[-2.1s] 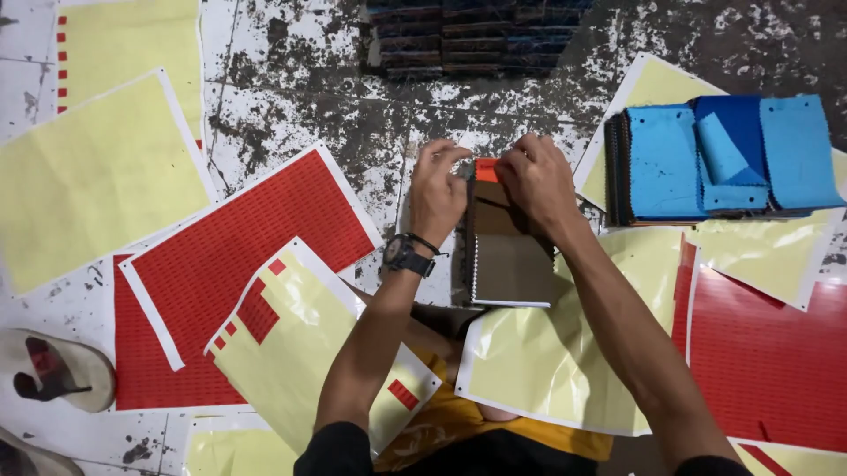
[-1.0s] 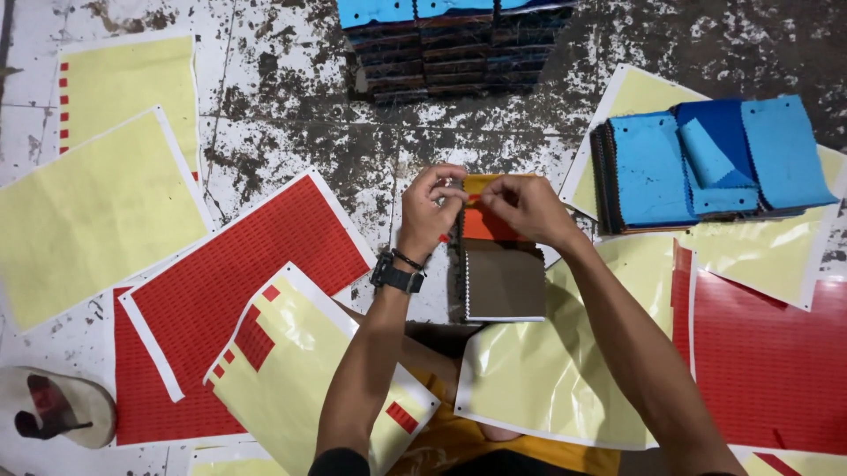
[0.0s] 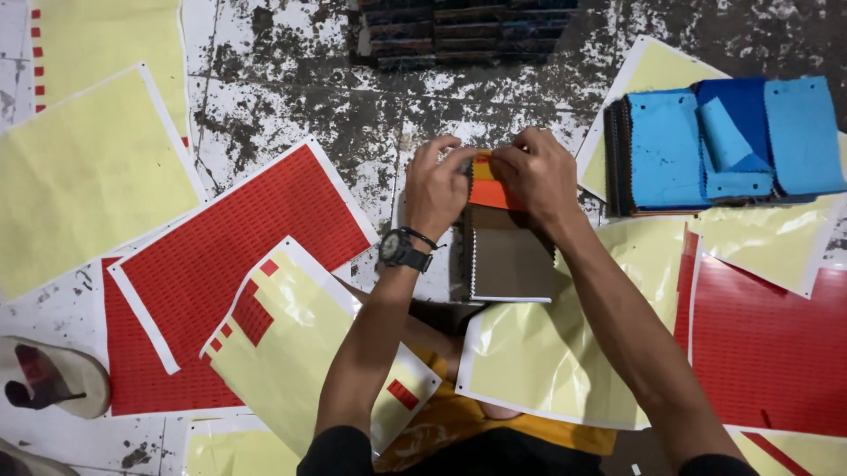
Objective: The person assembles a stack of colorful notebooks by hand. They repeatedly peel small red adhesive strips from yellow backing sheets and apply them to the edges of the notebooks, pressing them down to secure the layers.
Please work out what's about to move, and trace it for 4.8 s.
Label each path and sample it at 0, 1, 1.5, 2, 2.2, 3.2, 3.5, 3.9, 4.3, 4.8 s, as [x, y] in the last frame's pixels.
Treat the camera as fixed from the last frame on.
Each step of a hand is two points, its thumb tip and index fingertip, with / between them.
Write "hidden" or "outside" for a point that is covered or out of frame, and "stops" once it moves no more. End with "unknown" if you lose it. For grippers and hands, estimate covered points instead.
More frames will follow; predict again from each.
left hand: [452, 172]/[473, 153] [472, 174]/[485, 144] [461, 174]/[477, 164] [453, 179]/[473, 158] [442, 174]/[458, 150] [495, 143]/[495, 143] [457, 153]/[459, 145] [465, 173]/[481, 168] [461, 173]/[475, 163] [464, 127]/[473, 125]
right hand: [492, 159]/[497, 159] [495, 182]/[492, 180] [488, 171]/[489, 167] [497, 161]/[501, 164] [496, 161]/[504, 167] [495, 194]/[491, 189] [499, 171]/[496, 172] [493, 175]/[494, 169] [507, 159]/[512, 158] [497, 199]/[494, 187]

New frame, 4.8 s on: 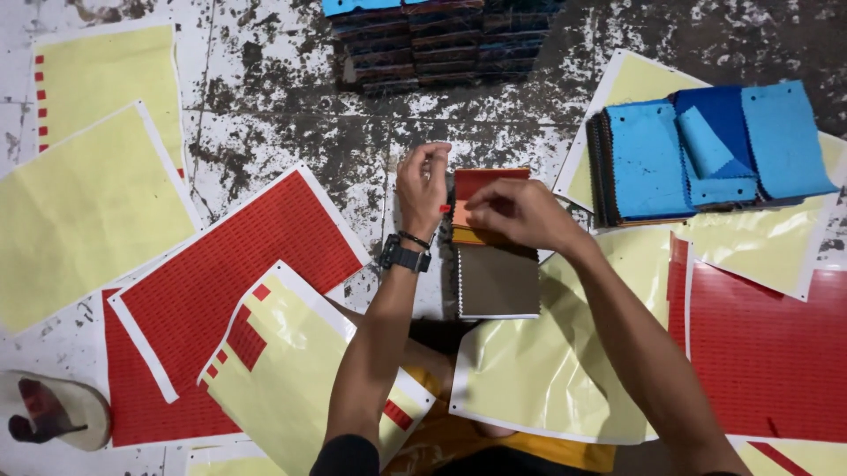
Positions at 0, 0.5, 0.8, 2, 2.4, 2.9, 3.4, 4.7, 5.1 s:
left hand: [441, 151]/[450, 148] [440, 146]/[447, 141] [444, 175]/[451, 160] [444, 173]/[448, 170] [461, 166]/[476, 181] [456, 168]/[468, 187] [449, 166]/[469, 186] [449, 184]/[459, 176] [474, 209]/[478, 196]
right hand: [476, 218]/[473, 207] [483, 206]/[479, 203] [481, 187]/[478, 187] [485, 178]/[491, 187] [484, 216]/[490, 205] [485, 215]/[478, 189] [505, 232]/[486, 196] [508, 228]/[507, 215] [500, 342]/[493, 299]

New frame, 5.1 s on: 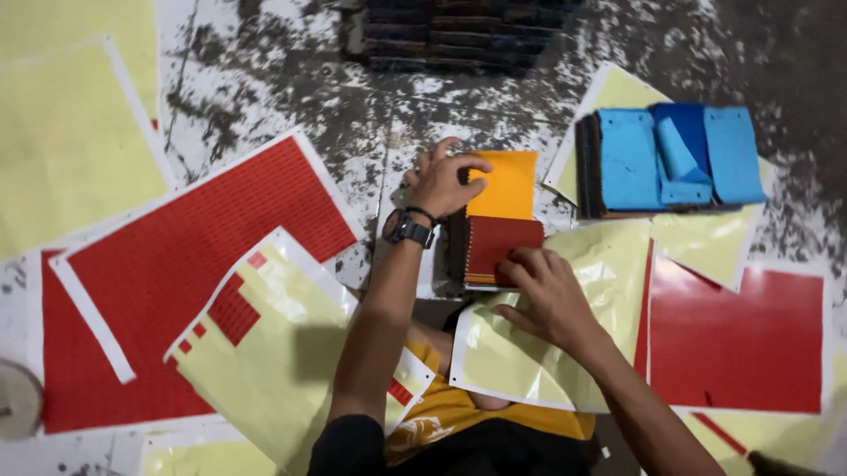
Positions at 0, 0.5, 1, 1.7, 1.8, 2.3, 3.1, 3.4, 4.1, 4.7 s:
yellow backing sheet with red stickers: [559, 324] [559, 324] [546, 312] [544, 326] stops
left hand: [482, 182]/[487, 171] [536, 191]/[537, 168] [669, 338]/[674, 282] [634, 318]/[645, 282] [657, 307]/[667, 288] [654, 297]/[647, 279] [664, 289]/[655, 259] [654, 289]/[644, 250] [655, 284]/[650, 237] [650, 274]/[637, 237]
right hand: [500, 310]/[499, 267] [555, 300]/[568, 282] [684, 322]/[688, 313] [629, 288]/[642, 289] [628, 291]/[643, 288] [643, 296]/[650, 288] [691, 297]/[659, 289] [670, 281]/[663, 276] [640, 291]/[650, 281] [626, 273]/[636, 275]

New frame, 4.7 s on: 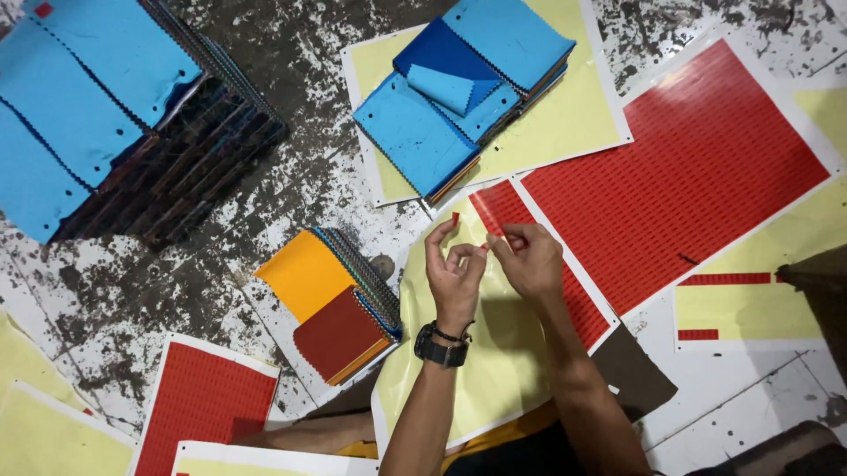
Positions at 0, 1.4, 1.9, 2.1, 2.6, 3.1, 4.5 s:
left hand: [484, 250]/[451, 224] [422, 238]/[408, 221] [420, 248]/[407, 230] [393, 250]/[385, 224] [257, 332]/[289, 311] [206, 380]/[212, 334] [260, 307]/[246, 281]
right hand: [489, 242]/[504, 230] [450, 281]/[459, 270] [489, 228]/[498, 223] [473, 247]/[481, 240] [342, 306]/[336, 289] [276, 320]/[276, 313] [282, 267]/[276, 262]

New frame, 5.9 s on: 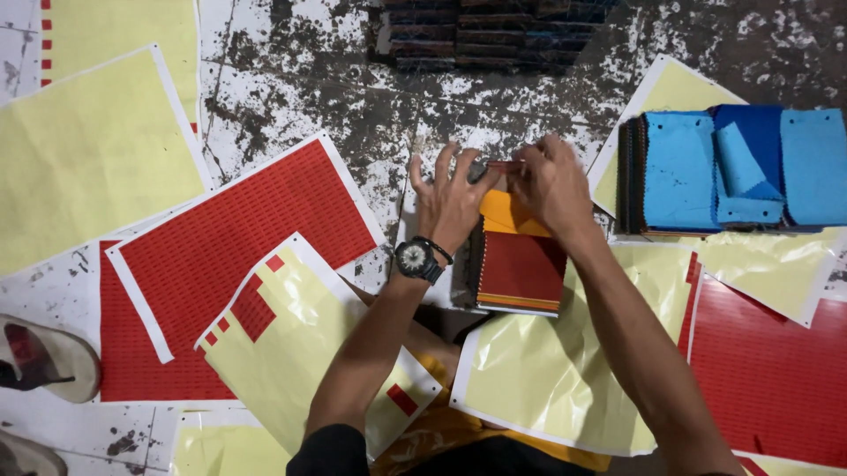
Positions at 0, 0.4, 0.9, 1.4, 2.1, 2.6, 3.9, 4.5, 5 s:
left hand: [481, 181]/[494, 174] [450, 183]/[469, 153] [454, 179]/[468, 154] [469, 178]/[483, 152] [465, 187]/[481, 156] [479, 178]/[487, 176] [484, 181]/[501, 158] [490, 173]/[483, 153] [473, 165]/[468, 148]
right hand: [516, 181]/[518, 162] [514, 175]/[522, 175] [512, 178]/[520, 173] [519, 225]/[518, 212] [514, 179]/[509, 180] [505, 186]/[509, 179] [504, 191]/[500, 186] [502, 190]/[506, 183] [510, 170]/[518, 177]

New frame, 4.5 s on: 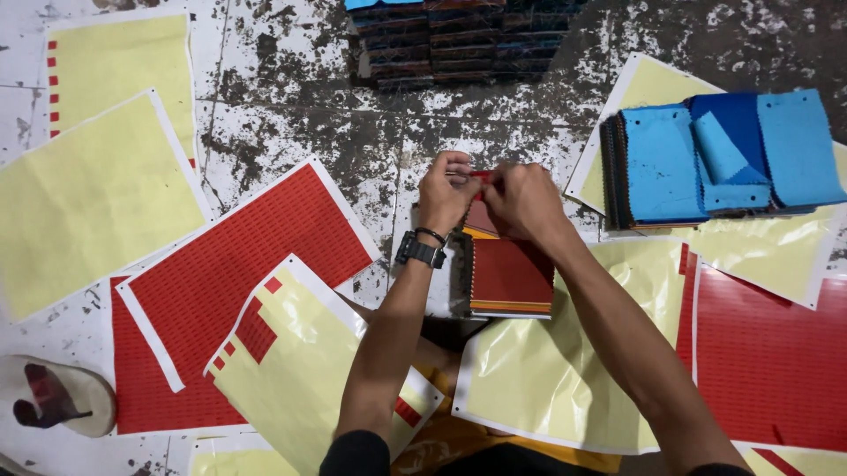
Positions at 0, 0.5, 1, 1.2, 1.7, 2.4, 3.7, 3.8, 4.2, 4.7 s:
left hand: [477, 181]/[468, 162] [460, 175]/[453, 159] [477, 158]/[493, 147] [466, 157]/[466, 148] [480, 185]/[479, 167] [465, 179]/[454, 161] [469, 184]/[478, 170] [476, 187]/[481, 171] [484, 187]/[479, 174] [476, 181]/[495, 187]
right hand: [490, 196]/[494, 189] [495, 176]/[504, 182] [480, 213]/[474, 209] [490, 210]/[484, 203] [492, 188]/[489, 183] [498, 179]/[501, 181] [495, 188]/[495, 188] [495, 192]/[495, 191] [506, 183]/[503, 172] [511, 237]/[506, 219]

